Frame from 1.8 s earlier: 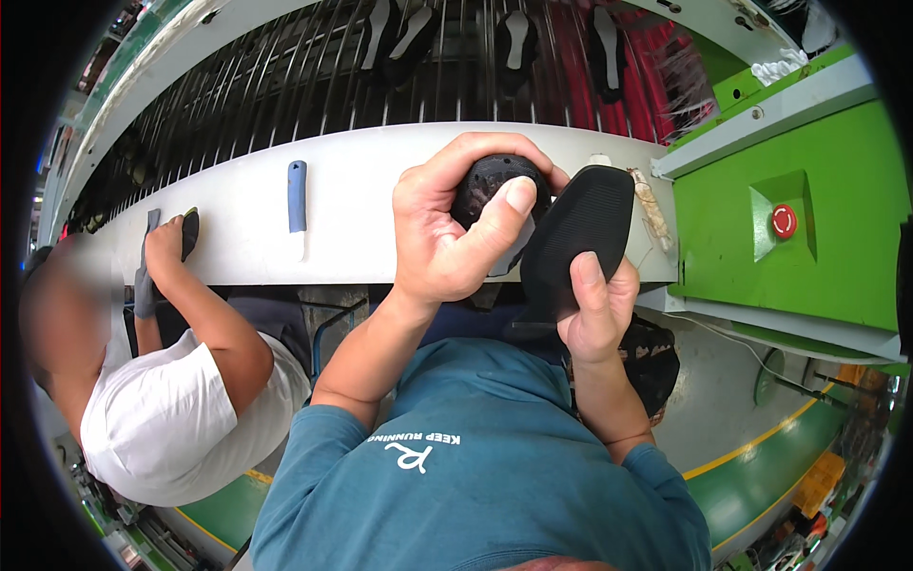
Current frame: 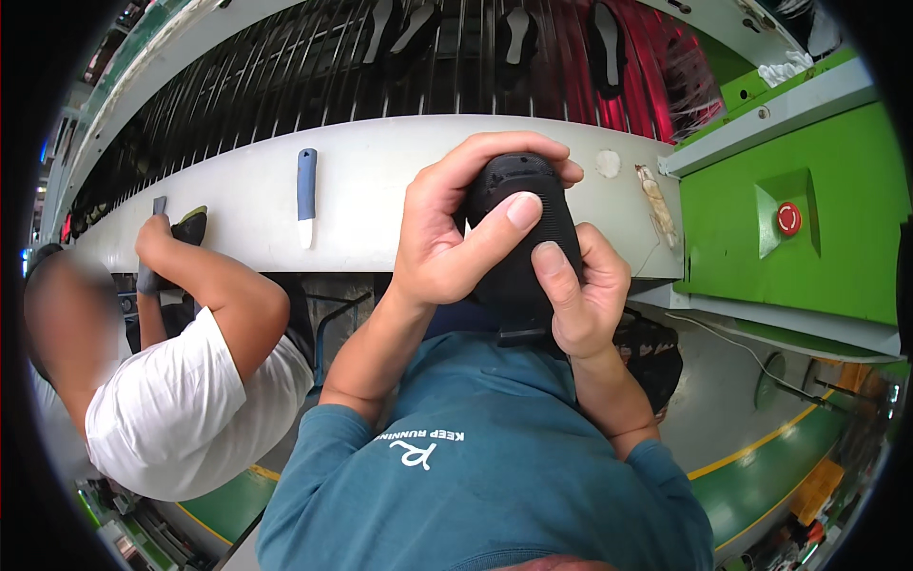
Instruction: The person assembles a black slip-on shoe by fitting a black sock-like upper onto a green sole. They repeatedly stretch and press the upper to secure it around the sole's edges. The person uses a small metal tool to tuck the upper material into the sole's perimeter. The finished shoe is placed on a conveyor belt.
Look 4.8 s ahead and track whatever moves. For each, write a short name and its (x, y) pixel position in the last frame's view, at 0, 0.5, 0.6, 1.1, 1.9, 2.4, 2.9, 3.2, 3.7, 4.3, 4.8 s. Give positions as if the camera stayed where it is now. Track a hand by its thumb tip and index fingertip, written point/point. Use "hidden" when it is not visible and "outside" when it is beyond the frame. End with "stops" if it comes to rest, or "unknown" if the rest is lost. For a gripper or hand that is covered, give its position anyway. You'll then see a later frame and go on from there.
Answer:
black dotted shoe upper on a green last: (492, 183) (499, 189) (498, 189) (476, 209) (499, 132) (504, 145) (493, 167) (493, 176) (489, 192) (543, 265) (573, 257)
black ribbed shoe sole: (522, 250) (535, 251) (535, 251) (526, 219) (515, 224) (521, 233) (520, 245) (516, 253) (514, 263) (541, 300) (580, 302)
left hand: (533, 206)/(551, 145) (542, 210)/(564, 139) (539, 204)/(567, 139) (407, 103)/(556, 117) (491, 154)/(535, 110) (511, 173)/(544, 128) (522, 189)/(544, 144) (520, 196)/(545, 161) (514, 222)/(545, 172) (569, 305)/(597, 220) (592, 278)/(605, 205)
right hand: (538, 251)/(536, 261) (570, 243)/(551, 236) (561, 238)/(559, 252) (545, 198)/(552, 229) (529, 210)/(532, 231) (531, 223)/(534, 242) (527, 238)/(530, 251) (524, 252)/(531, 261) (519, 264)/(532, 273) (562, 290)/(574, 306) (585, 267)/(591, 298)

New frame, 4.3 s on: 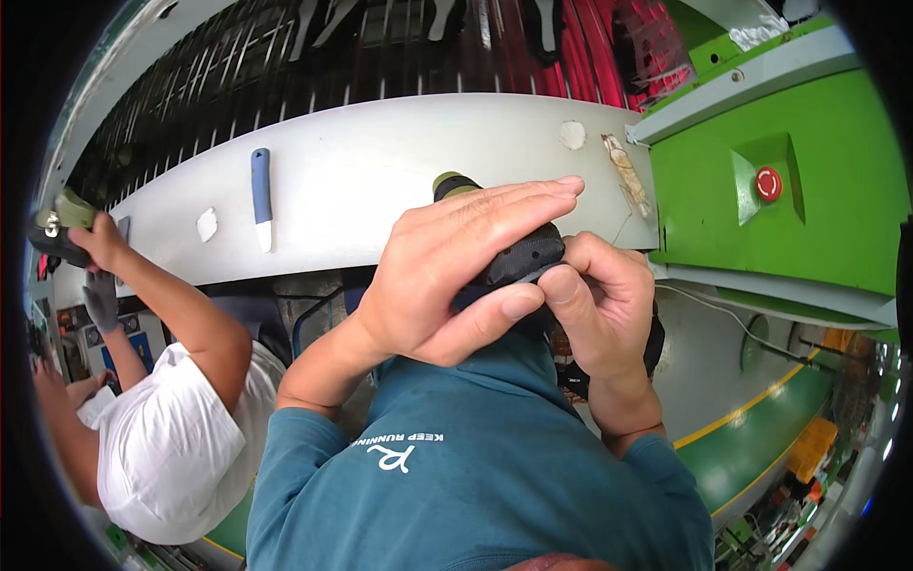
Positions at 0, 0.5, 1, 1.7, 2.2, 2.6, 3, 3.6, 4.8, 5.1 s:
black dotted shoe upper on a green last: (506, 250) (538, 238) (456, 170) (394, 250) (398, 276) (377, 262) (379, 267) (386, 197) (411, 145) (403, 140)
black ribbed shoe sole: (506, 288) (551, 287) (502, 181) (397, 303) (402, 331) (377, 313) (378, 317) (379, 239) (490, 204) (495, 198)
left hand: (537, 293)/(562, 197) (560, 261)/(570, 180) (414, 105)/(480, 66) (359, 289)/(388, 217) (366, 320)/(383, 251) (325, 314)/(337, 243) (346, 319)/(350, 252) (269, 234)/(295, 193) (449, 141)/(396, 68) (443, 130)/(391, 62)
right hand: (529, 276)/(544, 291) (553, 248)/(563, 279) (489, 113)/(473, 131) (386, 285)/(415, 277) (388, 321)/(435, 306) (377, 294)/(403, 281) (380, 295)/(408, 280) (433, 240)/(436, 210) (477, 192)/(501, 188) (458, 192)/(492, 170)

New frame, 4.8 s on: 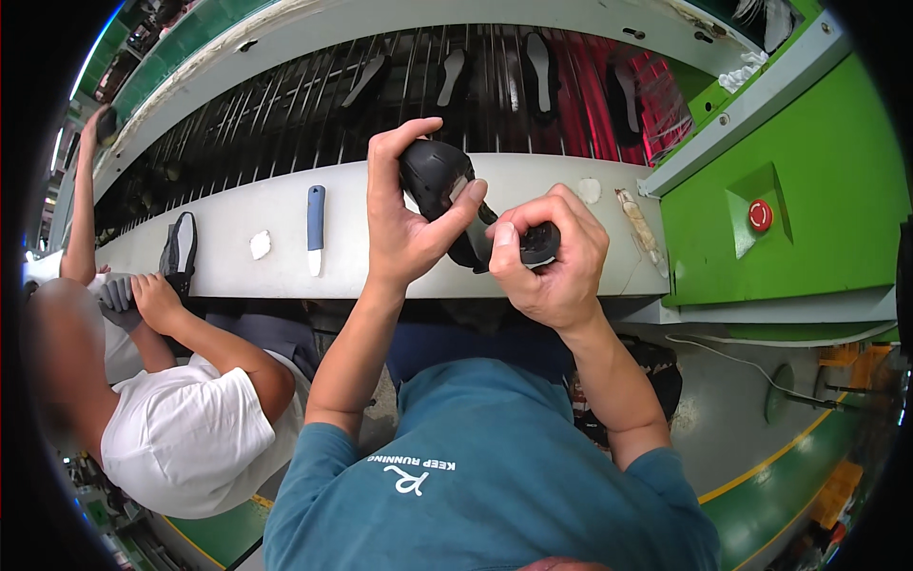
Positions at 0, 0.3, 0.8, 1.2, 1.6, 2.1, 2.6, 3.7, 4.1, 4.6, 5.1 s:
black dotted shoe upper on a green last: (445, 193) (439, 188) (417, 171) (411, 181) (407, 183) (417, 180) (418, 219) (480, 230) (480, 232) (435, 267) (402, 285)
black ribbed shoe sole: (506, 243) (511, 237) (446, 191) (443, 202) (441, 204) (456, 218) (463, 252) (498, 267) (491, 265) (441, 295) (410, 316)
left hand: (476, 191)/(435, 129) (472, 182)/(431, 123) (343, 142)/(419, 109) (343, 146)/(417, 122) (342, 151)/(414, 128) (446, 186)/(408, 139) (455, 247)/(398, 173) (522, 280)/(489, 182) (508, 272)/(485, 183) (377, 279)/(385, 235) (383, 322)/(361, 287)
right hand: (496, 232)/(516, 230) (481, 232)/(508, 214) (425, 208)/(460, 159) (422, 209)/(455, 161) (424, 212)/(452, 160) (436, 233)/(456, 176) (442, 264)/(459, 204) (514, 265)/(514, 212) (510, 263)/(511, 208) (466, 281)/(478, 242) (416, 315)/(420, 300)

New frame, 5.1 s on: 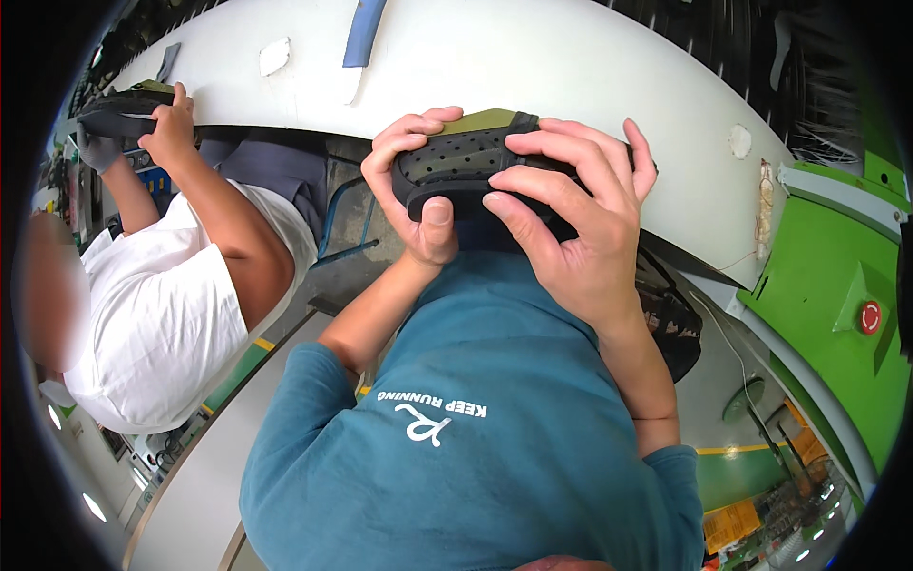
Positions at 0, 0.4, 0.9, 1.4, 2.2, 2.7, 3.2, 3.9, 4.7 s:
black dotted shoe upper on a green last: (485, 153) (489, 148) (554, 116) (551, 116) (579, 115) (573, 115) (678, 80) (551, 106) (574, 107)
black ribbed shoe sole: (485, 203) (509, 200) (544, 160) (548, 156) (586, 156) (557, 165) (657, 121) (534, 140) (563, 137)
left hand: (443, 205)/(415, 136) (463, 188)/(417, 130) (510, 145)/(480, 102) (537, 149)/(490, 100) (529, 144)/(494, 95) (573, 161)/(592, 94) (624, 142)/(648, 31) (494, 136)/(488, 85) (556, 134)/(560, 96)
right hand: (494, 204)/(508, 187) (484, 189)/(514, 175) (583, 173)/(607, 151) (586, 156)/(609, 142) (615, 137)/(643, 116) (617, 141)/(637, 111) (654, 100)/(719, 16) (570, 143)/(605, 134) (583, 137)/(608, 132)

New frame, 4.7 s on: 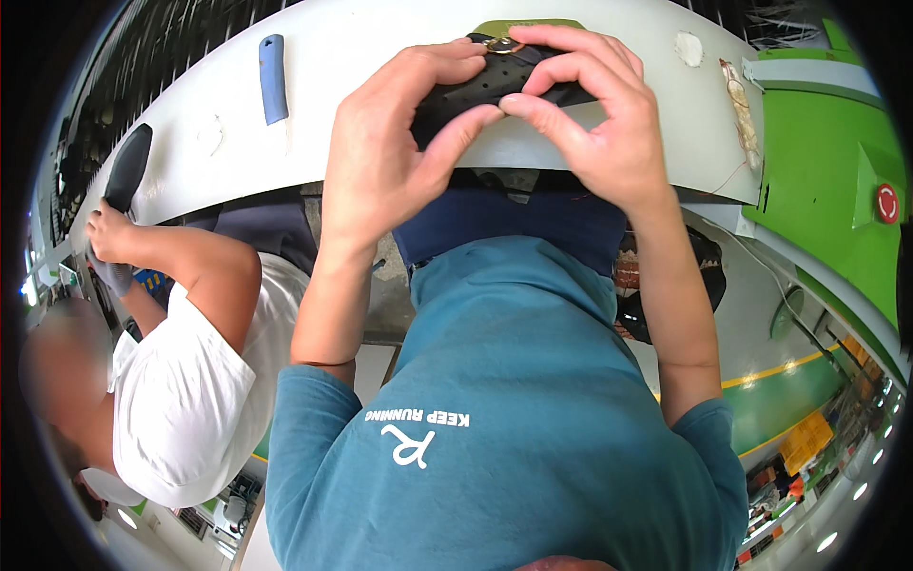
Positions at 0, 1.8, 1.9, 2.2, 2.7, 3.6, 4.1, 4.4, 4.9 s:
black dotted shoe upper on a green last: (492, 77) (513, 75) (510, 71) (464, 43) (637, 9) (673, 4) outside outside outside
black ribbed shoe sole: (492, 111) (516, 106) (513, 103) (465, 77) (644, 74) (681, 80) (665, 50) (680, 19) (683, 39)
left hand: (484, 111)/(471, 71) (484, 114)/(466, 78) (484, 112)/(464, 73) (416, 118)/(392, 58) (639, 91)/outside (684, 51)/outside (665, 25)/outside (693, 32)/outside (695, 39)/outside
right hand: (515, 103)/(539, 88) (578, 91)/(585, 74) (576, 87)/(583, 69) (577, 58)/(588, 44) (696, 54)/outside (771, 34)/outside outside unknown

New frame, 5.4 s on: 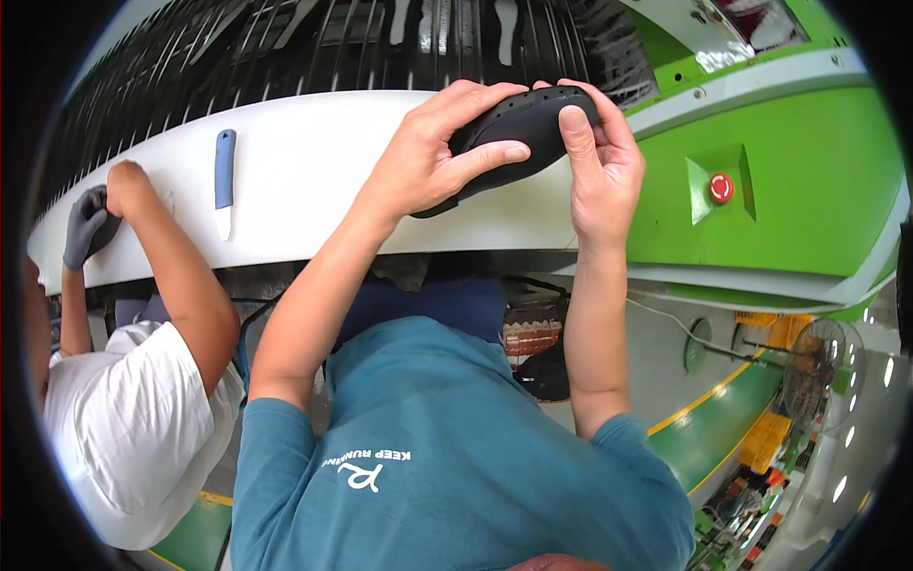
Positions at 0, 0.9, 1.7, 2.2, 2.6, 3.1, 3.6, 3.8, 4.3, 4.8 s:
black dotted shoe upper on a green last: (511, 114) (416, 172) (419, 176) (414, 177) (414, 176) (419, 179) (416, 177) (417, 178) (417, 178) (423, 183)
black ribbed shoe sole: (506, 150) (449, 186) (452, 189) (451, 188) (451, 187) (457, 192) (455, 187) (457, 187) (455, 188) (465, 194)
small flat whitish scraper piece: hidden (534, 141) (516, 196) (492, 189) (493, 190) (525, 204) (503, 192) (518, 202) (497, 193) (516, 196)
left hand: (513, 153)/(518, 96) (487, 200)/(472, 170) (483, 198)/(468, 167) (486, 199)/(469, 166) (485, 201)/(470, 168) (491, 201)/(475, 168) (489, 200)/(473, 168) (490, 201)/(473, 167) (486, 200)/(474, 168) (497, 208)/(486, 173)
right hand: (561, 109)/(562, 84) (537, 148)/(537, 136) (521, 200)/(525, 189) (504, 197)/(504, 187) (503, 198)/(504, 188) (523, 205)/(526, 195) (508, 198)/(511, 187) (518, 203)/(520, 194) (511, 198)/(507, 186) (520, 202)/(524, 194)

